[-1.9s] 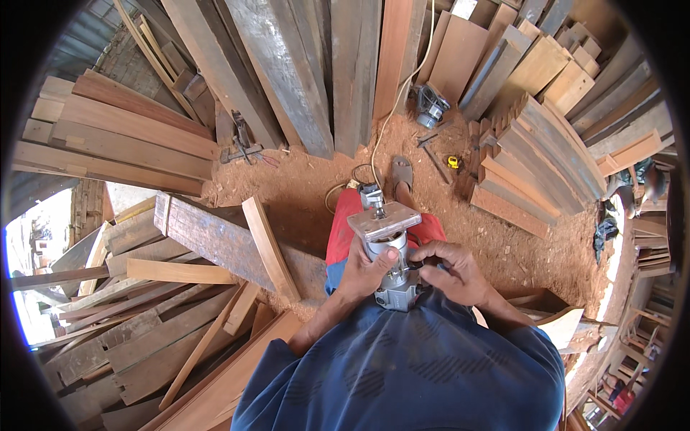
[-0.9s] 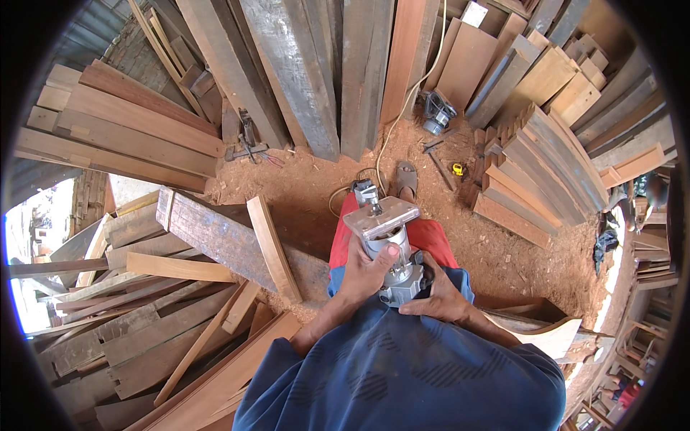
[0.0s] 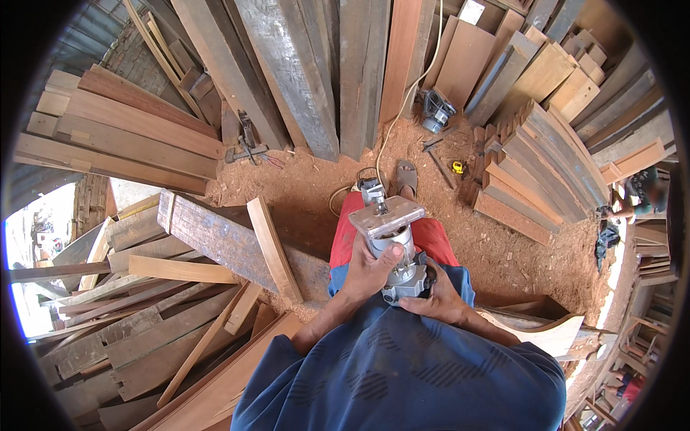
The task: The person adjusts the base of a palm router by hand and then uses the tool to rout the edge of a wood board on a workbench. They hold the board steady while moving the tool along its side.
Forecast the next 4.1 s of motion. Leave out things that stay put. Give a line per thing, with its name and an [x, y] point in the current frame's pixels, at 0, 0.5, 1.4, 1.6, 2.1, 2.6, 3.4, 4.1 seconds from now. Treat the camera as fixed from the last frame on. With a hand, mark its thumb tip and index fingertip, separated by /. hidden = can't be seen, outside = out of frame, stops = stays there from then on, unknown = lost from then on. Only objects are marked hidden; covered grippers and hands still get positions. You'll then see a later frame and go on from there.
silver palm router: [394, 249] [396, 249] [391, 245] [400, 247] [406, 249] [418, 251] [417, 259] [431, 255]
left hand: [402, 246]/[395, 219] [404, 248]/[398, 221] [385, 237]/[380, 214] [388, 237]/[383, 216] [407, 254]/[402, 222] [430, 261]/[427, 228] [423, 271]/[423, 238] [435, 256]/[438, 231]
right hand: [400, 304]/[405, 262] [401, 303]/[407, 261] [441, 266]/[444, 233] [427, 270]/[424, 250] [428, 259]/[427, 259] [479, 238]/[471, 227] [456, 241]/[439, 226] [468, 234]/[452, 216]

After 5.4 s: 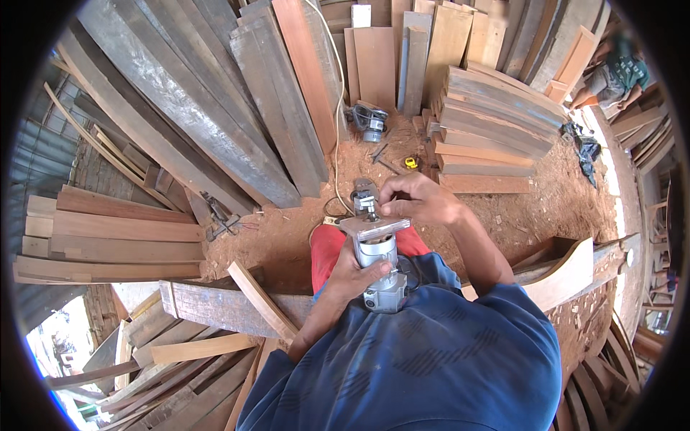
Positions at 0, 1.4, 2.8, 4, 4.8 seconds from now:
silver palm router: [378, 256] [356, 258] [382, 251] stops
left hand: [390, 264]/[379, 230] [365, 268]/[360, 234] [381, 263]/[394, 232] stops
right hand: [384, 209]/[385, 205] [380, 263]/[386, 273] [424, 215]/[416, 209] [423, 226]/[398, 213] [420, 228]/[402, 217]

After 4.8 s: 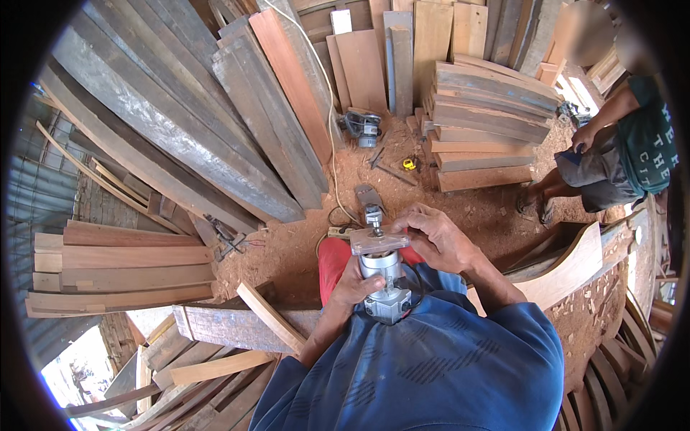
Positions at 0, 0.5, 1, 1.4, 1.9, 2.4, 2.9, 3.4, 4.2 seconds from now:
silver palm router: [382, 269] [371, 266] [377, 263] [377, 263] [382, 267] [375, 259] [368, 266] [381, 257] [400, 248]
curved light wood board: [272, 320] [272, 320] [272, 320] [272, 320] [272, 320] [272, 320] [272, 320] [269, 277] [383, 126]
left hand: [382, 282]/[393, 247] [369, 269]/[377, 245] [370, 260]/[377, 242] [373, 262]/[376, 237] [384, 283]/[387, 242] [390, 271]/[369, 230] [316, 275]/[291, 272] [294, 289]/[277, 291] [376, 158]/[368, 132]
right hand: [417, 240]/[397, 231] [407, 228]/[403, 218] [393, 272]/[398, 266] [390, 256]/[392, 271] [401, 267]/[409, 288] [393, 282]/[372, 248] [380, 297]/[365, 264] [382, 284]/[375, 258] [392, 274]/[389, 250]

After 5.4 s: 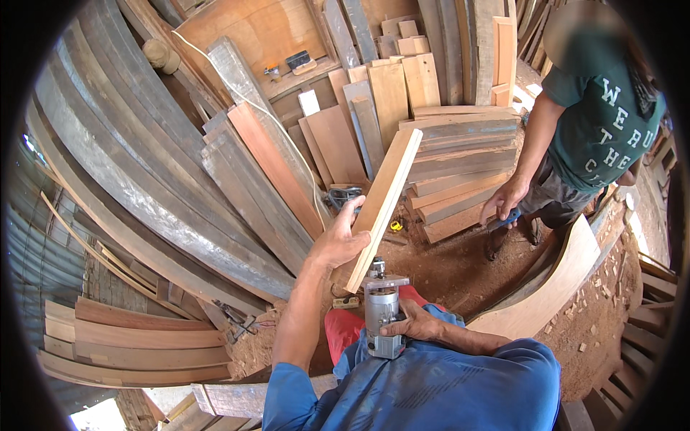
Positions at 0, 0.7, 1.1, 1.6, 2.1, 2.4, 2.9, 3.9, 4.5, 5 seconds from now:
silver palm router: [383, 309] [381, 310] [381, 307] [381, 306] [380, 308] [382, 307] [382, 308] [384, 302] [407, 262] [409, 263]
curved light wood board: [378, 209] [381, 206] [389, 200] [392, 195] [360, 194] [350, 186] [344, 192] [374, 178] [342, 206] [393, 197]
left hand: [369, 235]/[362, 200] [371, 234]/[361, 196] [371, 232]/[363, 195] [378, 223]/[356, 188] [361, 206]/[353, 196] [350, 186]/[343, 187] [350, 203]/[335, 189] [368, 206]/[353, 178] [344, 252]/[354, 219] [382, 252]/[387, 211]
right hand: [380, 333]/[373, 314] [379, 333]/[372, 313] [377, 330]/[370, 310] [377, 330]/[371, 311] [378, 331]/[373, 310] [379, 331]/[373, 311] [380, 331]/[373, 314] [380, 328]/[372, 307] [399, 287]/[398, 269] [399, 290]/[401, 261]

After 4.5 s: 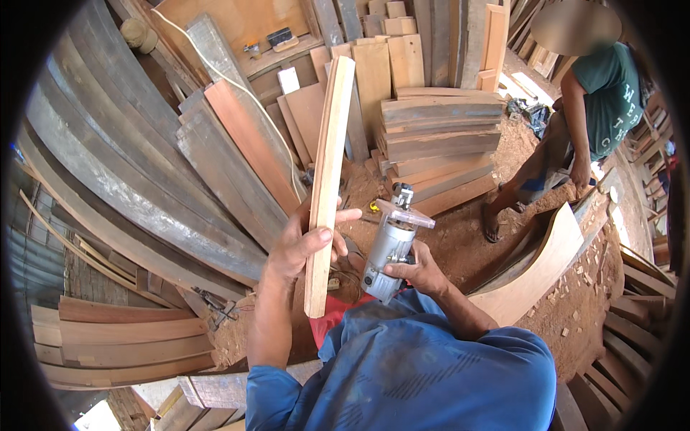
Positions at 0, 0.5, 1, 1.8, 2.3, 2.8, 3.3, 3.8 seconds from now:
curved light wood board: [328, 183] [378, 175] [387, 176] [386, 168] stops
left hand: [329, 233]/[338, 198] [370, 233]/[373, 189] [382, 232]/[381, 185] [375, 203]/[378, 181] [366, 215]/[370, 182] [366, 211]/[371, 176] [369, 212]/[374, 177] [369, 217]/[372, 179]

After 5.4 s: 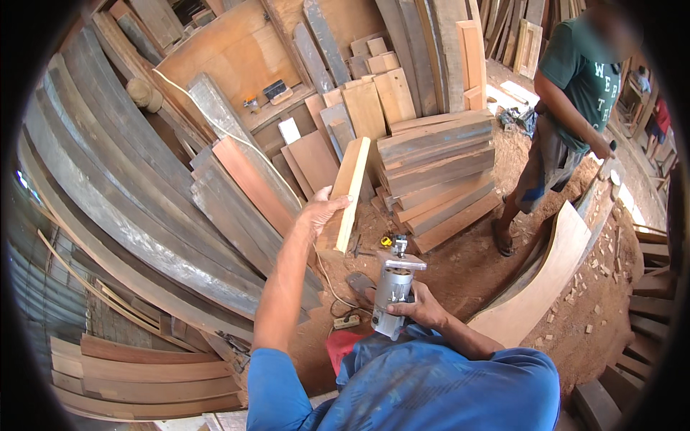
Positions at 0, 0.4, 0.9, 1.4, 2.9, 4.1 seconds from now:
silver palm router: [395, 288] [396, 285] [395, 290] [394, 292] [394, 289] [371, 283]
curved light wood board: [346, 195] [327, 183] [336, 187] [334, 194] [347, 212] [305, 397]
left hand: [350, 199]/[344, 191] [333, 187]/[329, 180] [333, 187]/[327, 177] [332, 193]/[328, 182] [351, 231]/[334, 201] [331, 407]/[315, 416]
right hand: [387, 310]/[386, 288] [388, 307]/[386, 286] [388, 312]/[385, 291] [388, 314]/[384, 294] [388, 313]/[387, 288] [369, 305]/[368, 285]

